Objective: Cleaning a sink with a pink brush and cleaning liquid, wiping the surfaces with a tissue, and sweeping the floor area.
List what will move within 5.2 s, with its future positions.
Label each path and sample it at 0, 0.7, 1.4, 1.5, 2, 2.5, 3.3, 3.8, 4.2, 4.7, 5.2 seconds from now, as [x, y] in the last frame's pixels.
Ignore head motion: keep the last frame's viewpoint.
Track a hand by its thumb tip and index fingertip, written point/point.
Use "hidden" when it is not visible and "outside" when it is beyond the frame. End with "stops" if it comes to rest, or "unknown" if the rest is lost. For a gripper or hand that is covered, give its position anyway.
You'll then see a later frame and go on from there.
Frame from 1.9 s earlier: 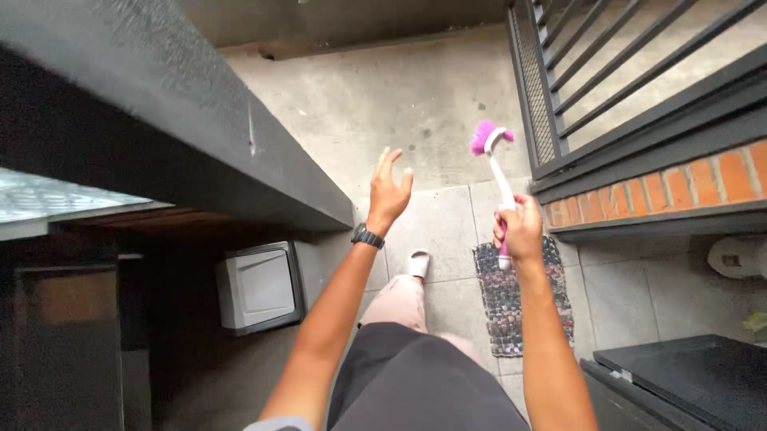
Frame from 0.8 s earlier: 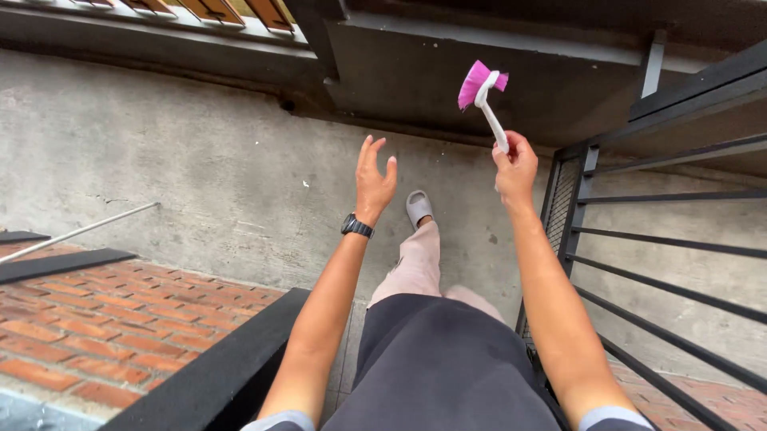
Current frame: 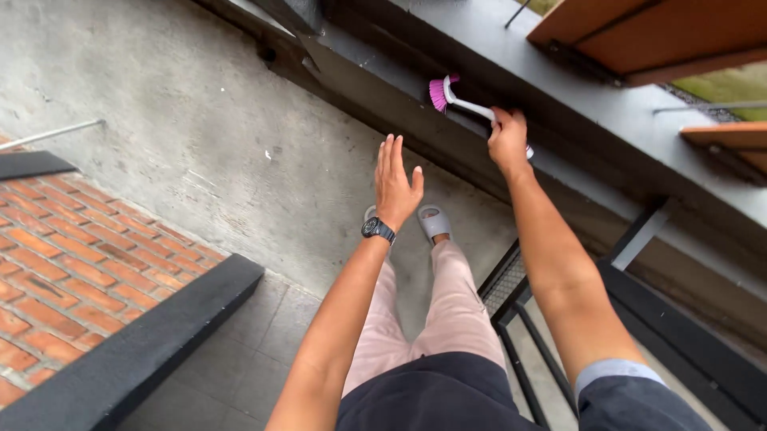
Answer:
pink and white scrub brush: [477, 110] [460, 146] hidden hidden hidden hidden hidden hidden hidden hidden hidden
left hand: [417, 168]/[397, 134] [307, 267]/[269, 261] outside outside outside outside outside outside outside outside outside
right hand: [495, 119]/[492, 106] [364, 196]/[368, 166] outside outside outside outside outside outside outside outside outside

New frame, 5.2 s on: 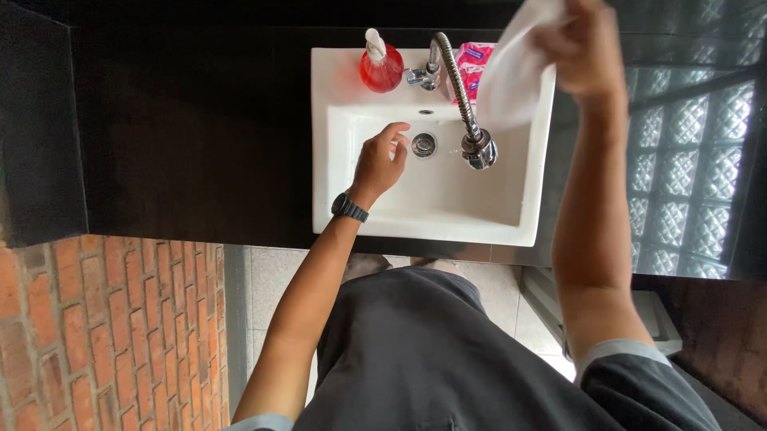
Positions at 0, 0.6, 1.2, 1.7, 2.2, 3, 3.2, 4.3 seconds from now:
white tissue: [515, 66] [510, 39] [488, 104] [485, 105] [519, 104] [519, 69] [537, 48] [536, 136]
pink tissue pack: [472, 72] [472, 72] [472, 72] [472, 72] [472, 72] [493, 98] [495, 90] [493, 76]
left hand: [403, 143]/[406, 125] [413, 135]/[418, 124] [413, 138]/[418, 127] [400, 141]/[406, 130] [436, 130]/[440, 109] [484, 88]/[474, 78] [487, 76]/[480, 63] [526, 154]/[536, 137]
right hand: [545, 16]/[539, 10] [550, 20]/[543, 4] [476, 69]/[485, 67] [471, 73]/[485, 63] [491, 63]/[507, 47] [546, 44]/[544, 46] [586, 24]/[582, 25] [553, 142]/[555, 125]

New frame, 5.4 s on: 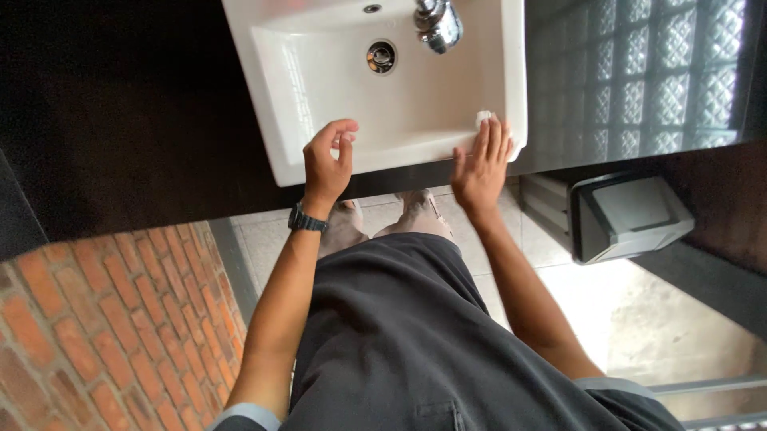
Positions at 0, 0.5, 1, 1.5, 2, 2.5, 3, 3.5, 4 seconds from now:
white tissue: [491, 127] [370, 151] [304, 169] [274, 99] [241, 33] outside outside outside outside
left hand: [347, 133]/[354, 122] [261, 172]/[270, 164] [236, 178]/[244, 169] [218, 196]/[223, 185] [223, 196]/[229, 186] [227, 173]/[232, 161] outside outside outside
right hand: [459, 145]/[489, 118] [376, 179]/[362, 151] [310, 185]/[292, 163] [292, 99]/[279, 102] [254, 51]/[259, 51] outside [304, 19]/[295, 5] outside [325, 9]/outside

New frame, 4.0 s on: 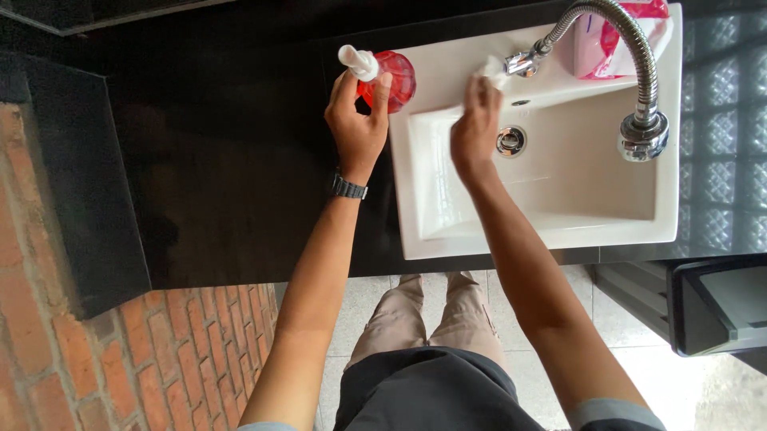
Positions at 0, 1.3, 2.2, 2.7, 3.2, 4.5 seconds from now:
white tissue: [493, 72] [406, 208] [519, 226] [513, 221] [554, 230] [448, 201]
red soap pump bottle: [386, 80] [419, 91] hidden hidden [426, 83] [426, 83]
left hand: [389, 78]/[371, 57] [424, 79]/[401, 91] unknown
right hand: [482, 107]/[478, 72] [405, 215]/[405, 197] [508, 230]/[508, 232] [490, 239]/[486, 238] [544, 241]/[542, 240] [448, 198]/[446, 199]

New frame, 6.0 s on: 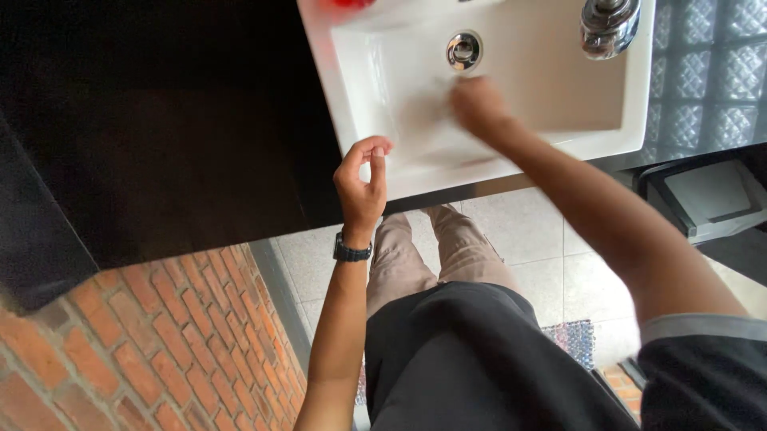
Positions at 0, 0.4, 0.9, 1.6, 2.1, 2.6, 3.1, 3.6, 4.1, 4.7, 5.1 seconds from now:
white tissue: hidden [402, 78] [485, 103] [682, 242] [711, 268] hidden hidden hidden hidden hidden hidden
left hand: [378, 146]/[384, 141] [378, 142]/[383, 136] [383, 144]/[389, 138] [648, 241]/[655, 240] [728, 284]/[728, 283] [766, 284]/[763, 284] outside outside outside outside outside
right hand: [461, 95]/[466, 100] [412, 73]/[415, 79] [487, 108]/[493, 110] [698, 246]/[705, 228] [715, 266]/[719, 264] [685, 267]/[691, 260] outside outside outside outside outside

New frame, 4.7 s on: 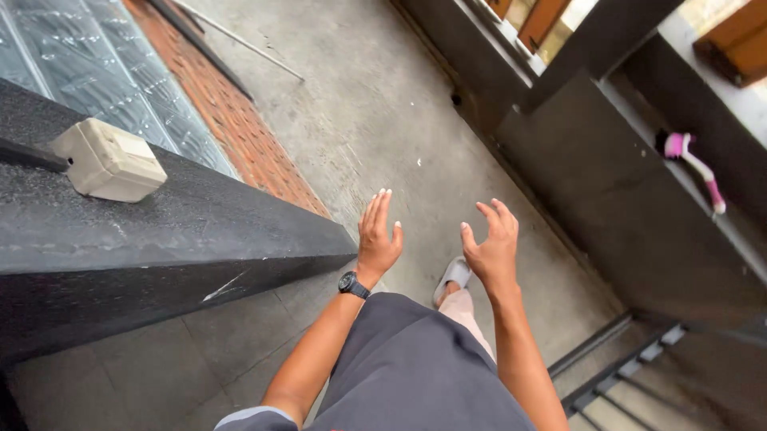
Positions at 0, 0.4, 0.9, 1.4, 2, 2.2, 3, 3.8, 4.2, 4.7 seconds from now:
yellow broom with white handle: [240, 40] [240, 40] [240, 40] [240, 40] [240, 40] [188, 10] outside [462, 244] [427, 271] [364, 351]
left hand: [395, 223]/[386, 191] [361, 161]/[339, 141] [287, 53]/[268, 43] outside outside/[161, 6] outside outside [543, 61]/[547, 75] outside [496, 374]/[491, 375]
right hand: [464, 224]/[478, 203] [404, 107]/[403, 81] outside outside outside outside outside [486, 202]/[483, 210] [462, 252]/[459, 259] [389, 364]/[384, 369]

